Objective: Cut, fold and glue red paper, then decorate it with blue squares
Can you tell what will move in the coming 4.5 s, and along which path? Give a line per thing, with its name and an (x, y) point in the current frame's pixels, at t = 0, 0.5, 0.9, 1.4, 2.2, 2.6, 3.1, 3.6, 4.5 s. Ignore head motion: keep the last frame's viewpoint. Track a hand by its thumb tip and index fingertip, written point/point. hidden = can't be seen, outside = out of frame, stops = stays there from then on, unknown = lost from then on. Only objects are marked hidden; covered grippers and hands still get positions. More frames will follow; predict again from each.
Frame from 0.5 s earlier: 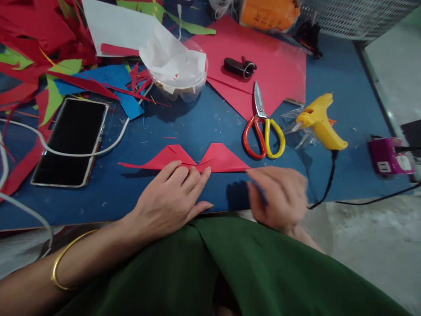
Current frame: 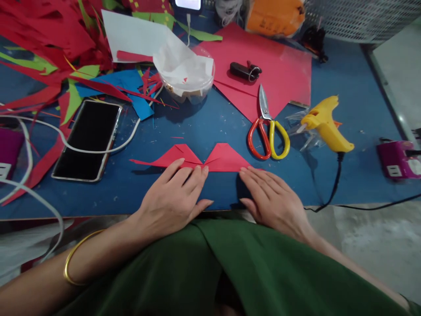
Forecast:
left hand: (210, 196)/(209, 169) (194, 183)/(199, 174) (185, 167)/(181, 172) (178, 164)/(173, 172) (159, 164)/(157, 165) (180, 190)/(188, 167) (194, 196)/(189, 169) (192, 197)/(182, 170) (189, 199)/(188, 176)
right hand: (240, 196)/(240, 175) (207, 190)/(193, 172) (204, 192)/(194, 176) (197, 195)/(190, 176) (199, 194)/(190, 176) (200, 193)/(191, 175) (201, 192)/(191, 175) (203, 190)/(192, 175) (208, 192)/(195, 176)

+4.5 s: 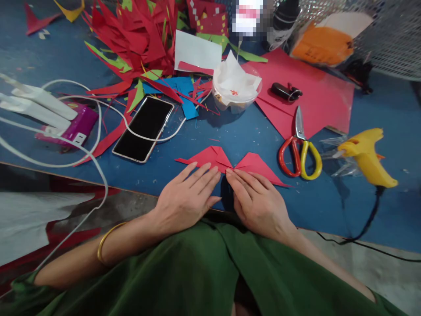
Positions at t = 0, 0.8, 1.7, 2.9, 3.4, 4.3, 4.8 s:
folded red paper wings: (234, 168) (239, 159) (240, 165) stops
yellow hot glue gun: (366, 154) (366, 154) hidden (281, 201) (280, 202) (285, 203) (281, 201)
left hand: (218, 195)/(220, 174) (229, 165)/(231, 159) (229, 172)/(232, 172) (231, 175)/(233, 175) stops
right hand: (235, 193)/(226, 175) (324, 157)/(334, 142) unknown

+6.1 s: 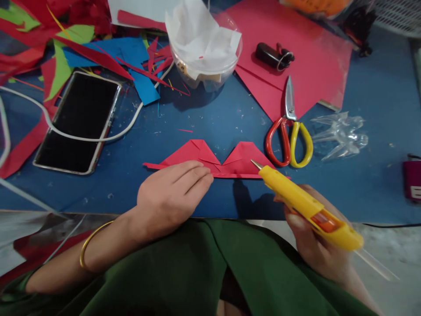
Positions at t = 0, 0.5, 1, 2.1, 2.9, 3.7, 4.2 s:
yellow hot glue gun: (309, 208) (363, 132) (353, 133) (356, 139) stops
left hand: (203, 179)/(212, 178) (204, 179)/(213, 176) (205, 176)/(212, 177) (206, 174)/(210, 176) (205, 172)/(212, 170) (225, 201)/(221, 174) (218, 197)/(222, 172)
right hand: (285, 212)/(282, 207) (344, 154)/(358, 134) (336, 151)/(359, 126) (267, 146)/(253, 139) (239, 173)/(239, 168) (242, 184)/(239, 171) (225, 202)/(224, 175)

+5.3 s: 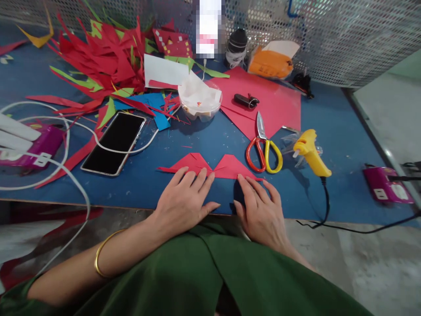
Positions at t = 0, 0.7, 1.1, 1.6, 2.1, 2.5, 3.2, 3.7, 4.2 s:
folded red paper wings: (213, 171) (203, 168) (193, 166) stops
yellow hot glue gun: (310, 150) (310, 150) (310, 150) (314, 144) (329, 195) (285, 203) (276, 200) (270, 195) (272, 195)
clear plastic glue gun stand: (294, 147) (294, 147) (294, 147) (294, 147) (274, 154) (269, 154) stops
left hand: (217, 201)/(214, 175) (199, 172)/(202, 169) (221, 180)/(222, 180) (219, 180)/(220, 181) (219, 183)/(221, 184) (218, 184)/(220, 185) stops
right hand: (237, 200)/(239, 177) (242, 180)/(240, 175) (303, 160)/(318, 145) (309, 156)/(320, 149) (293, 201)/(291, 189) (273, 210)/(271, 204) (264, 207)/(268, 208) (259, 202)/(266, 207) (260, 201)/(271, 208)

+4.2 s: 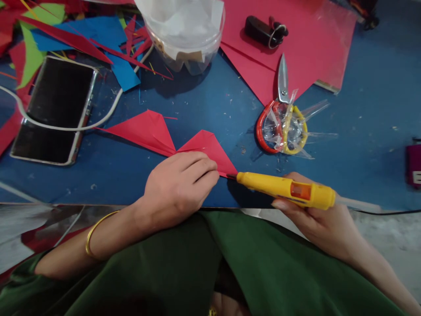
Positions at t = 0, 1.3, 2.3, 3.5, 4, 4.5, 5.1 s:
folded red paper wings: (176, 151) (176, 151) (176, 150) (178, 152) (175, 152) (174, 152) (165, 153)
yellow hot glue gun: (287, 189) (286, 191) (294, 194) (307, 187) (342, 192) (393, 168) (206, 143)
left hand: (213, 173)/(216, 175) (212, 173)/(216, 175) (212, 172)/(217, 175) (226, 193)/(231, 175) (231, 207)/(235, 174) (230, 204)/(230, 171) (232, 186)/(229, 172)
right hand: (270, 199)/(282, 203) (269, 200)/(283, 203) (277, 203)/(293, 206) (284, 194)/(277, 193) (300, 191)/(300, 185) (328, 179)/(331, 166) (199, 175)/(204, 174)

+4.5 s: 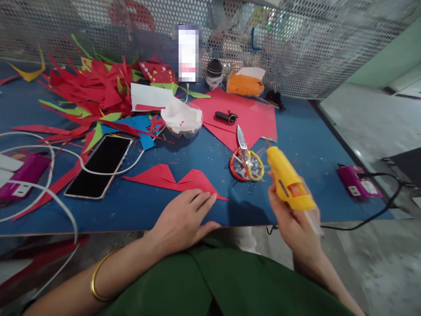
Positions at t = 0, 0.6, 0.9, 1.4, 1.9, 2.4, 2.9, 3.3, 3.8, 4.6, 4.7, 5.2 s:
folded red paper wings: (177, 184) (173, 183) (175, 184) (176, 183) (176, 183) (177, 186) (177, 183) (180, 185) (199, 184) (189, 182) (189, 184) (183, 185)
yellow hot glue gun: (288, 179) (195, 174) (197, 177) (196, 177) (197, 178) (202, 180) (263, 172) (261, 179) (257, 169) (196, 193) (193, 197) (189, 195)
clear plastic glue gun stand: (248, 164) (248, 164) (248, 164) (284, 148) (283, 159) stops
left hand: (218, 222)/(216, 196) (214, 200)/(213, 193) (211, 202)/(212, 194) (210, 203)/(211, 195) (211, 203)/(212, 196) (208, 206)/(214, 200) (197, 216)/(198, 195) (215, 223)/(209, 196) (220, 213)/(225, 196) (146, 193)/(154, 195) (145, 195)/(154, 196) (144, 196)/(152, 198)
right hand: (269, 191)/(269, 183) (192, 193)/(196, 192) (224, 184)/(226, 167) (303, 147)/(296, 149) (304, 156)/(304, 154) (199, 202)/(199, 198) (250, 183)/(244, 178) (247, 189)/(245, 187) (247, 176)/(242, 175) (182, 204)/(187, 206) (181, 209)/(185, 207) (178, 206)/(182, 210)

